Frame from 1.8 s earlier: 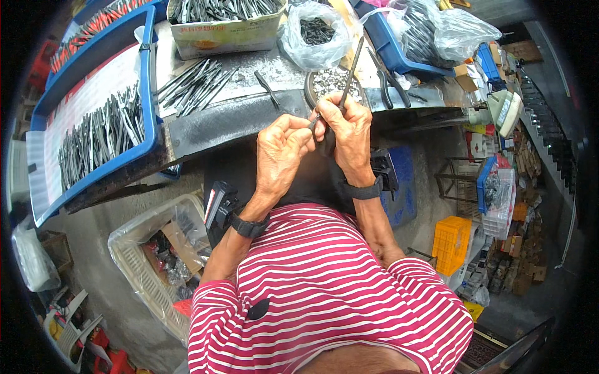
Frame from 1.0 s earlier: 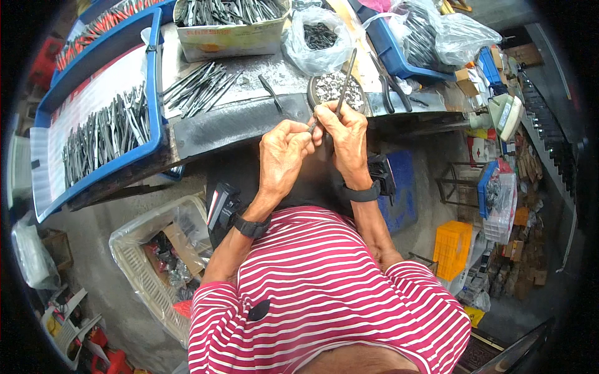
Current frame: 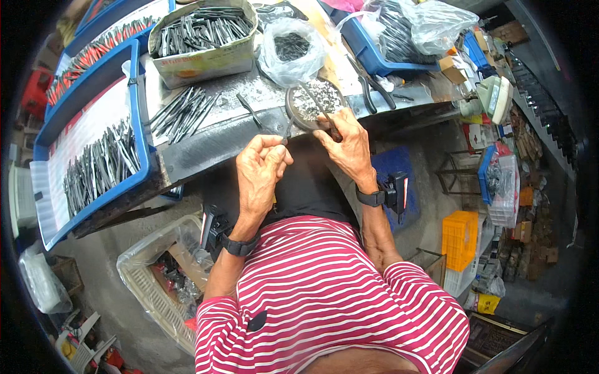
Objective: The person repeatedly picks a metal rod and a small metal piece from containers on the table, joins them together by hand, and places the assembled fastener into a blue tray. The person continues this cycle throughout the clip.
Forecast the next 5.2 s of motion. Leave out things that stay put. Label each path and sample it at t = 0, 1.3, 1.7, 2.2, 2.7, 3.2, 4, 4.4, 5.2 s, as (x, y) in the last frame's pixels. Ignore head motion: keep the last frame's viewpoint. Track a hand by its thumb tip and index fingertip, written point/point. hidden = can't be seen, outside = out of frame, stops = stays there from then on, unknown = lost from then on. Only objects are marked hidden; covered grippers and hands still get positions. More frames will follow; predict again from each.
thin metal tool with dark handle: (324, 113) (323, 113) (322, 111) (319, 115) (325, 114) (325, 109) (327, 138) (315, 148) (326, 138)
slim dark metal rod: (287, 132) (285, 134) (286, 136) (286, 139) (288, 140) (297, 140) (301, 137) (298, 143) (301, 142)
left hand: (284, 145)/(284, 142) (281, 148)/(282, 144) (281, 150)/(282, 146) (282, 151)/(282, 147) (285, 153)/(285, 149) (293, 152)/(294, 148) (300, 151)/(297, 142) (300, 153)/(295, 143) (300, 157)/(297, 148)
right hand: (321, 131)/(324, 118) (322, 132)/(323, 125) (321, 129)/(324, 124) (322, 134)/(322, 123) (325, 131)/(326, 124) (324, 125)/(328, 123) (307, 155)/(310, 155) (308, 160)/(311, 159) (307, 148)/(308, 148)

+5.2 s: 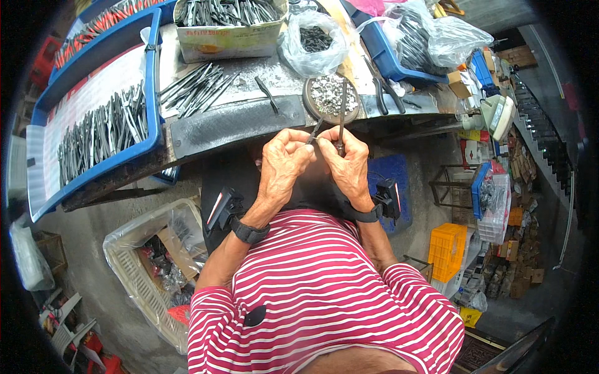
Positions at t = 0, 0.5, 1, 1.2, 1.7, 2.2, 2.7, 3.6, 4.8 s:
thin metal tool with dark handle: (341, 131) (340, 131) (340, 129) (342, 130) (345, 129) (344, 132) (325, 142) (327, 125) (354, 57)
slim dark metal rod: (314, 132) (315, 132) (314, 131) (317, 131) (316, 131) (316, 132) (301, 127) (299, 124) (281, 107)
left hand: (312, 146)/(309, 138) (308, 148)/(309, 140) (310, 144)/(309, 137) (312, 145)/(310, 137) (311, 144)/(310, 139) (308, 143)/(308, 138) (294, 137)/(297, 134) (290, 135)/(292, 128) (271, 114)/(273, 112)
right hand: (321, 138)/(321, 139) (320, 139)/(321, 138) (320, 137)/(320, 138) (321, 137)/(320, 139) (320, 137)/(319, 140) (319, 139)/(314, 139) (305, 155)/(303, 136) (313, 131)/(304, 126) (334, 60)/(330, 44)

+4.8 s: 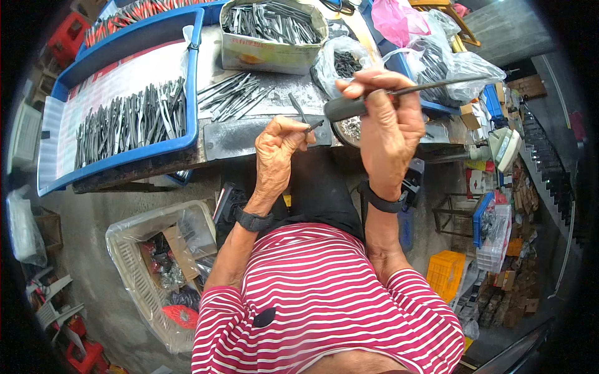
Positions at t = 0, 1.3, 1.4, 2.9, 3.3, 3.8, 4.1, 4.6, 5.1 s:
thin metal tool with dark handle: (393, 93) (387, 121) (385, 122) (384, 132) (375, 135) (373, 138) (371, 143) (380, 144) (381, 143)
slim dark metal rod: (314, 126) (315, 123) (316, 124) (332, 150) (335, 153) (335, 154) (334, 155) (335, 156) (340, 157)
left hand: (304, 131)/(305, 129) (310, 134)/(310, 127) (309, 134)/(310, 128) (329, 156)/(329, 152) (330, 161)/(332, 156) (331, 160)/(331, 156) (330, 161)/(330, 157) (330, 162)/(330, 158) (334, 163)/(334, 161)
right hand: (376, 94)/(374, 79) (381, 116)/(375, 112) (378, 117)/(373, 114) (377, 143)/(375, 133) (375, 147)/(373, 133) (374, 148)/(371, 133) (370, 150)/(371, 136) (368, 149)/(369, 140) (369, 143)/(370, 141)

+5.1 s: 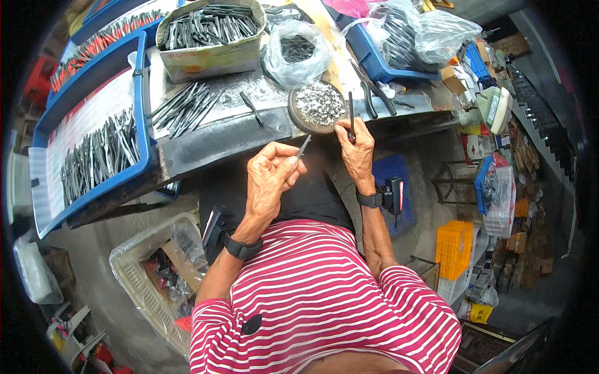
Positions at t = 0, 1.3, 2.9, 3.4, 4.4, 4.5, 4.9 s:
thin metal tool with dark handle: (352, 123) (335, 146) (330, 136) (320, 144) (317, 138) (320, 136) (336, 118)
slim dark metal rod: (303, 148) (300, 144) (295, 138) (296, 138) hidden hidden hidden
left hand: (297, 156)/(298, 153) (293, 156)/(295, 151) (287, 148)/(291, 144) (289, 150)/(292, 148) (203, 108)/(206, 101) (205, 107)/(208, 98) (246, 115)/(262, 103)
right hand: (338, 126)/(339, 124) (301, 152)/(309, 143) (307, 134)/(304, 122) (296, 144)/(300, 146) (297, 146)/(299, 154) (300, 144)/(301, 152) (317, 126)/(315, 137)

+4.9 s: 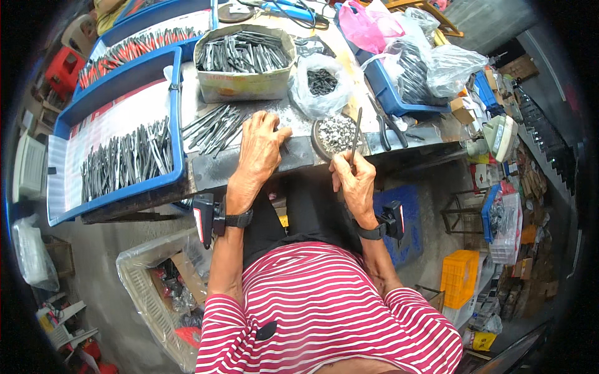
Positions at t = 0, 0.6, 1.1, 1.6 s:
thin metal tool with dark handle: (354, 150) (331, 76) (320, 78) (324, 74)
slim dark metal rod: (282, 140) (291, 137) (296, 145) (293, 147)
left hand: (271, 140)/(287, 131) (284, 139)/(289, 134) (289, 149)/(293, 143) (285, 149)/(289, 144)
right hand: (337, 155)/(334, 165) (328, 88)/(329, 85) (324, 90)/(326, 87) (329, 87)/(332, 81)

